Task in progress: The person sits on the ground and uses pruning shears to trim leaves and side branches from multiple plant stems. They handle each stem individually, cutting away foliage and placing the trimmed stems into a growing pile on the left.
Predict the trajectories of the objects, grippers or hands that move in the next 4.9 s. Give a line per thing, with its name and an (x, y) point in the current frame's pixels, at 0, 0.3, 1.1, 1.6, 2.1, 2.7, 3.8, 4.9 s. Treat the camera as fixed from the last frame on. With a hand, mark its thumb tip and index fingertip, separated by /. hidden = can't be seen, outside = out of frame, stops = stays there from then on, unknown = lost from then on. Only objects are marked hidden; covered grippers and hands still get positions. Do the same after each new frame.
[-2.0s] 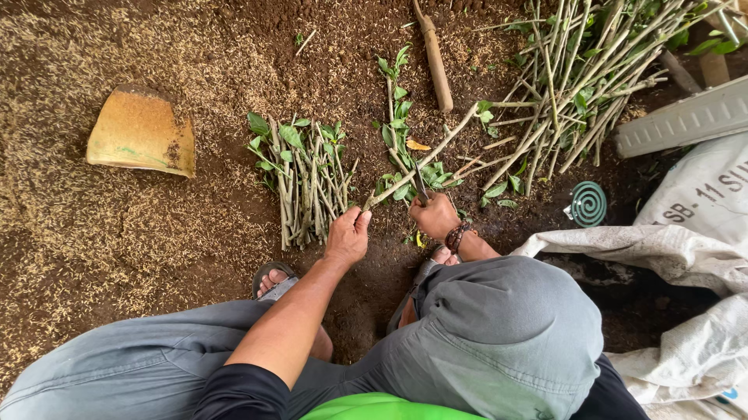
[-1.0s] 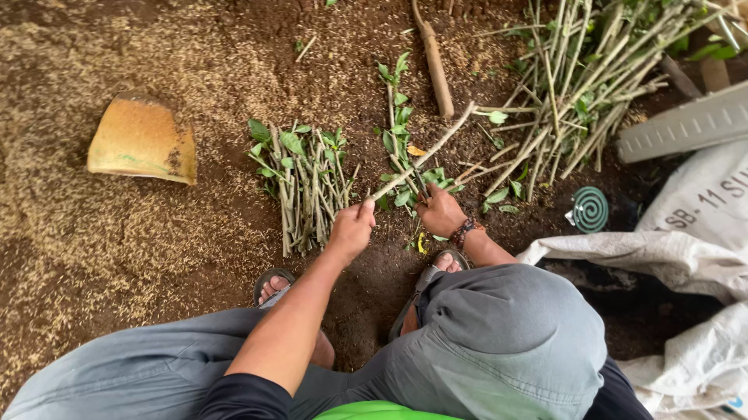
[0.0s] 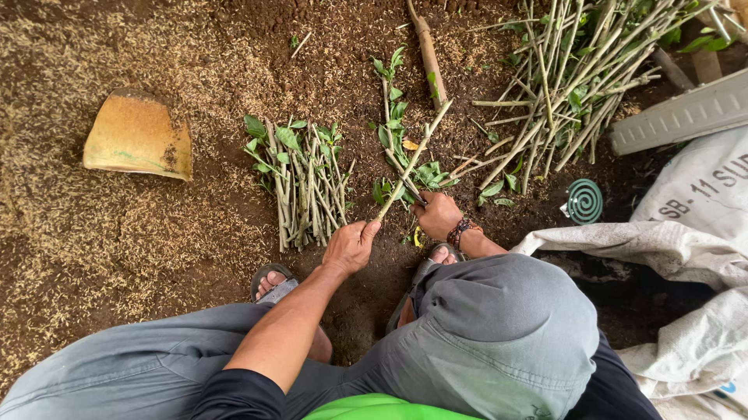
pruning shears: (420, 199) (418, 196) (408, 222) (408, 222) (408, 222) (408, 222) (425, 181) (425, 189)
long pale plant stem: (413, 163) (404, 159) (374, 202) (353, 185) (362, 226) (298, 168) hidden hidden
leafy plant stem: (388, 120) (388, 120) (388, 120) (388, 120) (388, 120) (388, 120) (388, 120) (383, 150)
left hand: (377, 221)/(364, 245) (358, 206)/(362, 228) (362, 216)/(338, 232) (356, 204)/(349, 219) (363, 226)/(376, 228) (305, 193)/(305, 183) (346, 184)/(331, 164) (374, 199)/(382, 197)
right hand: (413, 205)/(416, 207) (412, 205)/(415, 199) (408, 190)/(422, 177) (391, 199)/(411, 192) (381, 248)/(369, 259) (386, 232)/(366, 216) (416, 189)/(419, 189) (434, 216)/(436, 195)

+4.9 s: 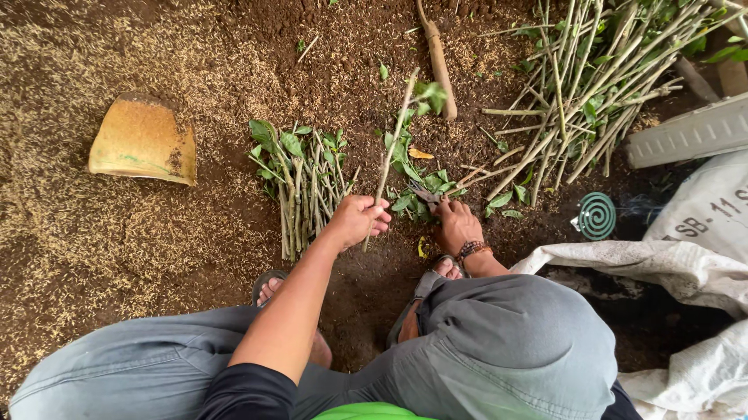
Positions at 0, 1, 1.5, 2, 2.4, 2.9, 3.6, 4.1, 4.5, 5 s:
pruning shears: (432, 202) (440, 212) (413, 223) (413, 221) (408, 231) (413, 236) (426, 212) (455, 150) (444, 154) (412, 207)
leafy plant stem: (389, 157) (360, 217) (366, 223) (373, 229) (372, 234) (379, 229) (301, 192) (297, 193) hidden hidden
short stem cutting with leafy shoot: hidden hidden hidden hidden hidden hidden (424, 157) (424, 157) (432, 163) (373, 198)
left hand: (379, 207)/(387, 205) (363, 213)/(379, 212) (369, 218)/(383, 218) (376, 226)/(391, 228) (377, 234)/(390, 240) (381, 233)/(384, 246) (310, 213)/(304, 210) (305, 208)/(301, 210) (372, 198)/(364, 186) (372, 191)/(368, 187)
right hand: (439, 224)/(441, 204) (438, 216)/(438, 223) (419, 224)/(422, 233) (413, 221)/(422, 225) (403, 238)/(406, 236) (402, 243)/(414, 253) (416, 221)/(428, 223) (431, 168)/(445, 165) (422, 174)/(427, 173) (407, 212)/(420, 223)

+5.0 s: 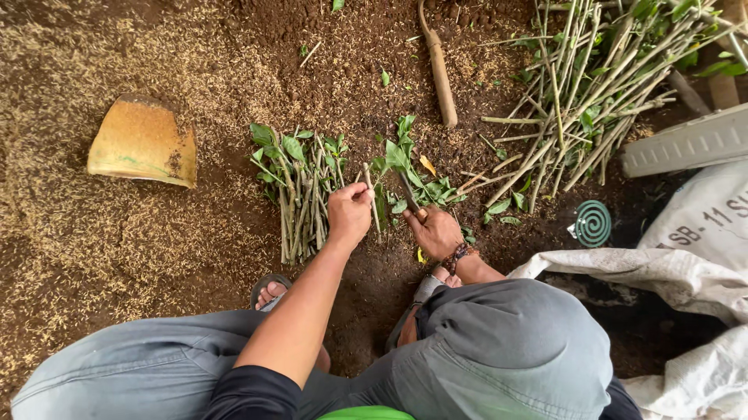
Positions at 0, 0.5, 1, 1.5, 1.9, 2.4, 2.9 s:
pruning shears: (415, 208) (414, 213) (417, 213) (429, 217) (514, 187) (580, 150) (534, 142)
short stem cutting with leafy shoot: (372, 198) (374, 204) (368, 211) (293, 173) (297, 175) hidden hidden
left hand: (371, 191)/(368, 188) (371, 196)/(371, 193) (368, 202)/(367, 197) (302, 204)/(300, 191) (315, 195)/(295, 185) (367, 186)/(356, 165) (463, 182)/(459, 164)
right hand: (406, 213)/(419, 224) (416, 217)/(422, 216) (415, 216)/(427, 222) (420, 218)/(433, 219) (499, 190)/(506, 196) (560, 157)/(570, 156) (499, 183)/(511, 178)

